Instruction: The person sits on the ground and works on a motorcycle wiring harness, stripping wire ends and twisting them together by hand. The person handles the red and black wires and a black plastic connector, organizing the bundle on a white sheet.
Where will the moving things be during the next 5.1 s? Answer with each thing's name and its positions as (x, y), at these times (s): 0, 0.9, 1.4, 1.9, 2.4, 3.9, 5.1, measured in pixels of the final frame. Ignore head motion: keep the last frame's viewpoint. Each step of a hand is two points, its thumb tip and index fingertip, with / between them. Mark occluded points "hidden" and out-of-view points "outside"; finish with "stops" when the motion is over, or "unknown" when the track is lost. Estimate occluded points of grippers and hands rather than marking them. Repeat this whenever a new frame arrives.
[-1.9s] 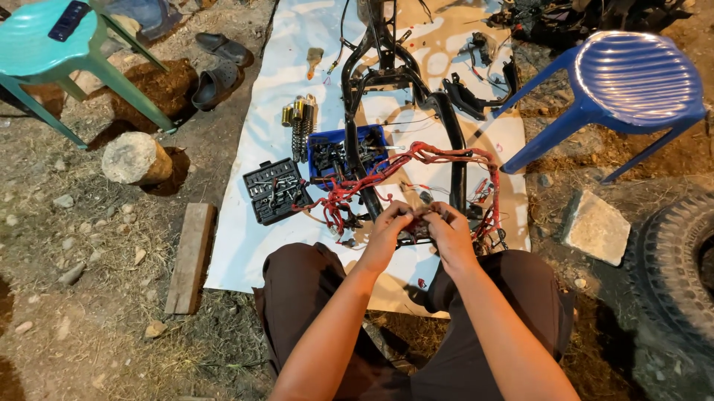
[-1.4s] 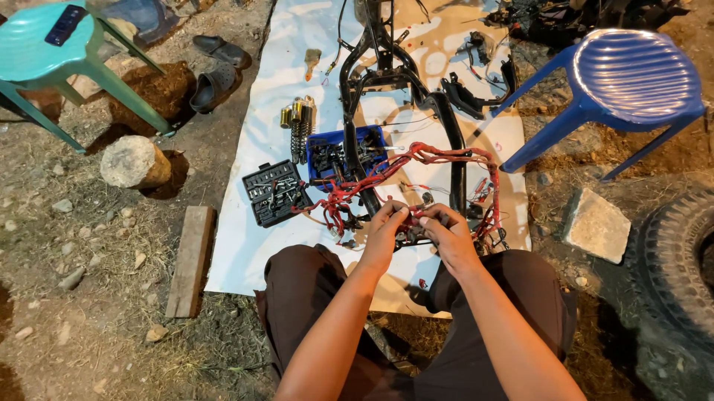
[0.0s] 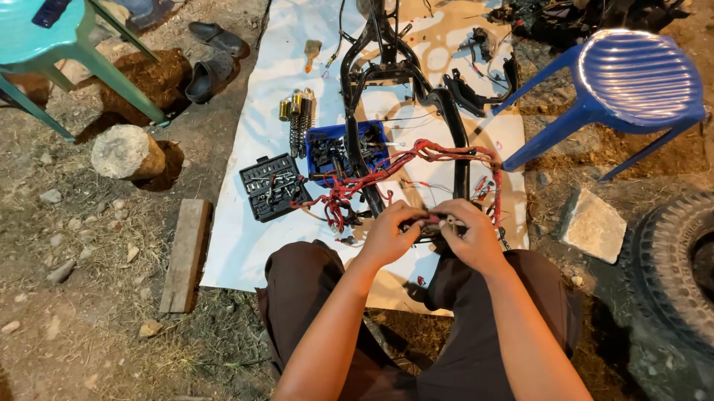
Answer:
small gray cutter blade: (455, 223) (461, 220) (475, 217) (480, 217) (482, 221) (470, 216) (460, 237)
left hand: (421, 225)/(424, 215) (414, 222)/(422, 218) (414, 218)/(425, 218) (427, 223)/(429, 220) (425, 219)/(424, 213) (418, 209)/(421, 211) (427, 236)/(432, 212)
right hand: (443, 224)/(437, 212) (443, 222)/(441, 217) (456, 216)/(450, 213) (454, 212)/(451, 206) (449, 220)/(452, 209) (447, 213)/(447, 205) (443, 250)/(442, 239)

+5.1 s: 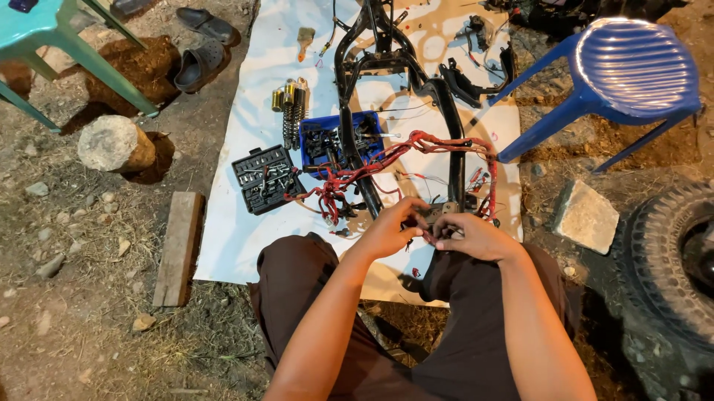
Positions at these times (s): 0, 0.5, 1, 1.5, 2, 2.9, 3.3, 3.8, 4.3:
small gray cutter blade: (455, 233) (460, 219) (464, 214) (459, 226) hidden hidden hidden hidden hidden
left hand: (422, 233)/(427, 208) (421, 224)/(424, 204) (420, 224)/(420, 212) (416, 225)/(420, 212) (419, 242)/(427, 227) (396, 195)/(401, 192) (400, 201)/(402, 195) (401, 197)/(406, 196) (395, 196)/(402, 190)
right hand: (438, 246)/(437, 235) (440, 235)/(447, 229) (445, 215)/(447, 212) (435, 232)/(437, 225) (436, 241)/(433, 236) (447, 207)/(445, 207) (403, 208)/(408, 212) (421, 203)/(415, 205) (420, 203)/(415, 204)

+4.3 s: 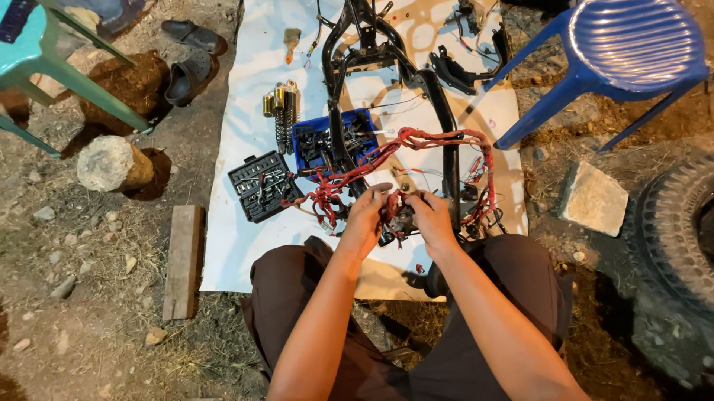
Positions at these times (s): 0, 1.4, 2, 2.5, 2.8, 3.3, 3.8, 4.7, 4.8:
left hand: (383, 194)/(390, 187) (389, 196)/(390, 193) (400, 202)/(396, 200) (406, 210)/(401, 199) (406, 213)/(400, 196) (404, 211)/(393, 187) (402, 210)/(395, 191) (388, 188)/(391, 187) (386, 187)/(387, 185)
right hand: (410, 198)/(405, 200) (431, 199)/(422, 192) (421, 202)/(422, 193) (423, 209)/(416, 200) (429, 211)/(416, 201) (452, 206)/(443, 201) (406, 208)/(410, 197) (414, 197)/(417, 197) (421, 193)/(421, 196)

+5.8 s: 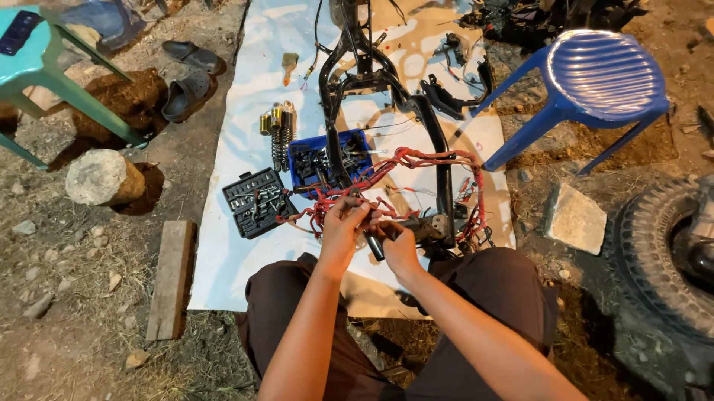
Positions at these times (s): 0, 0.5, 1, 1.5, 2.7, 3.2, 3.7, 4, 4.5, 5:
small gray cutter blade: (394, 245) (398, 236) (402, 226) hidden (421, 203) (416, 200) (424, 209) (425, 204) (429, 205) (420, 204)
left hand: (364, 205)/(363, 205) (363, 205)/(361, 201) (369, 205)/(367, 203) (354, 197)/(352, 194) (386, 217)/(384, 211) (393, 229)/(395, 223) (386, 215)/(386, 207) (386, 213)/(384, 209) (388, 220)/(383, 208) (388, 222)/(382, 204)
right hand: (378, 236)/(371, 226) (399, 242)/(394, 242) (392, 226)/(387, 214) (362, 266)/(358, 257) (396, 204)/(397, 203) (394, 214)/(391, 208) (400, 206)/(400, 208) (402, 204)/(400, 211) (398, 213)/(399, 209) (396, 210)/(398, 205)

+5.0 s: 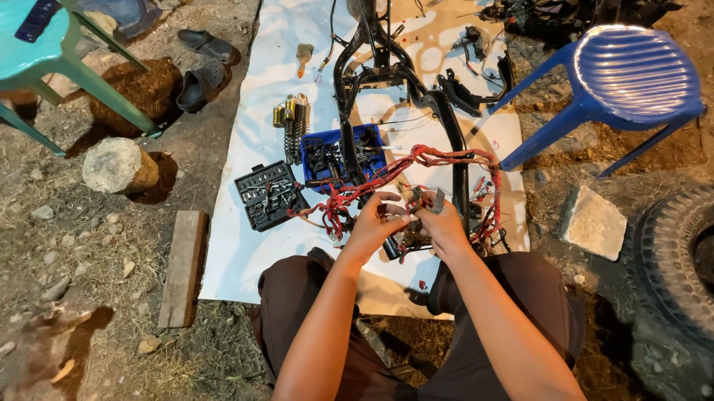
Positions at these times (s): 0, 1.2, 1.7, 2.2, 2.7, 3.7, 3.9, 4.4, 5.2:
red wiring harness: (394, 167) (394, 168) (397, 168) (396, 170) (396, 170) (375, 168) (362, 164) (368, 161) (389, 163)
small gray cutter blade: (438, 202) (453, 197) (445, 206) (453, 207) (437, 209) (428, 199) (427, 197) (433, 195) (442, 192)
left hand: (406, 219)/(400, 200) (413, 226)/(415, 207) (411, 229)/(410, 199) (411, 217)/(400, 199) (414, 225)/(411, 219) (400, 216)/(396, 206) (400, 211)/(394, 204) (402, 211)/(398, 208) (398, 218)/(404, 206)
right hand: (414, 207)/(416, 201) (425, 194)/(432, 199) (416, 209)/(421, 206) (421, 212)/(422, 209) (426, 213)/(427, 201) (411, 203)/(410, 206) (410, 195)/(411, 198) (415, 193)/(412, 198) (414, 203)/(412, 191)

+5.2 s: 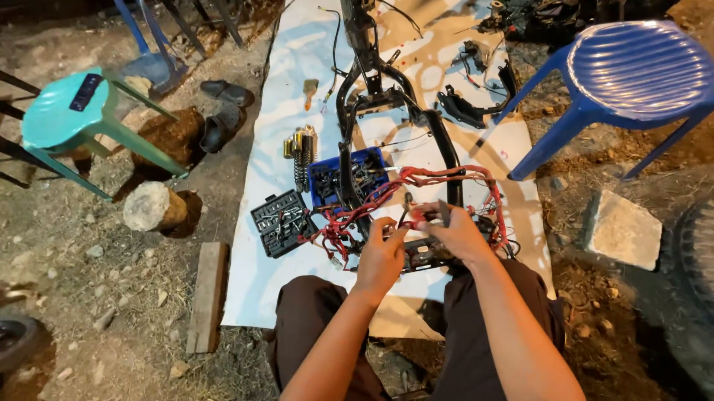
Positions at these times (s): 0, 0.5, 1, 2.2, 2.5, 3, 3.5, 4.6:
small gray cutter blade: (444, 213) (425, 211) (437, 211) (450, 217) (449, 214) (451, 208) (460, 210) (457, 212)
left hand: (403, 242)/(407, 230) (410, 242)/(396, 234) (422, 253)/(405, 233) (415, 240)/(402, 234) (412, 245)/(406, 247) (428, 253)/(425, 246) (425, 249)/(423, 227) (410, 229)/(394, 210)
right hand: (417, 225)/(415, 214) (416, 233)/(411, 225) (413, 218)/(409, 213) (422, 220)/(430, 207) (418, 221)/(427, 207) (423, 213)/(427, 210) (430, 211)/(433, 204) (434, 217)/(432, 213)

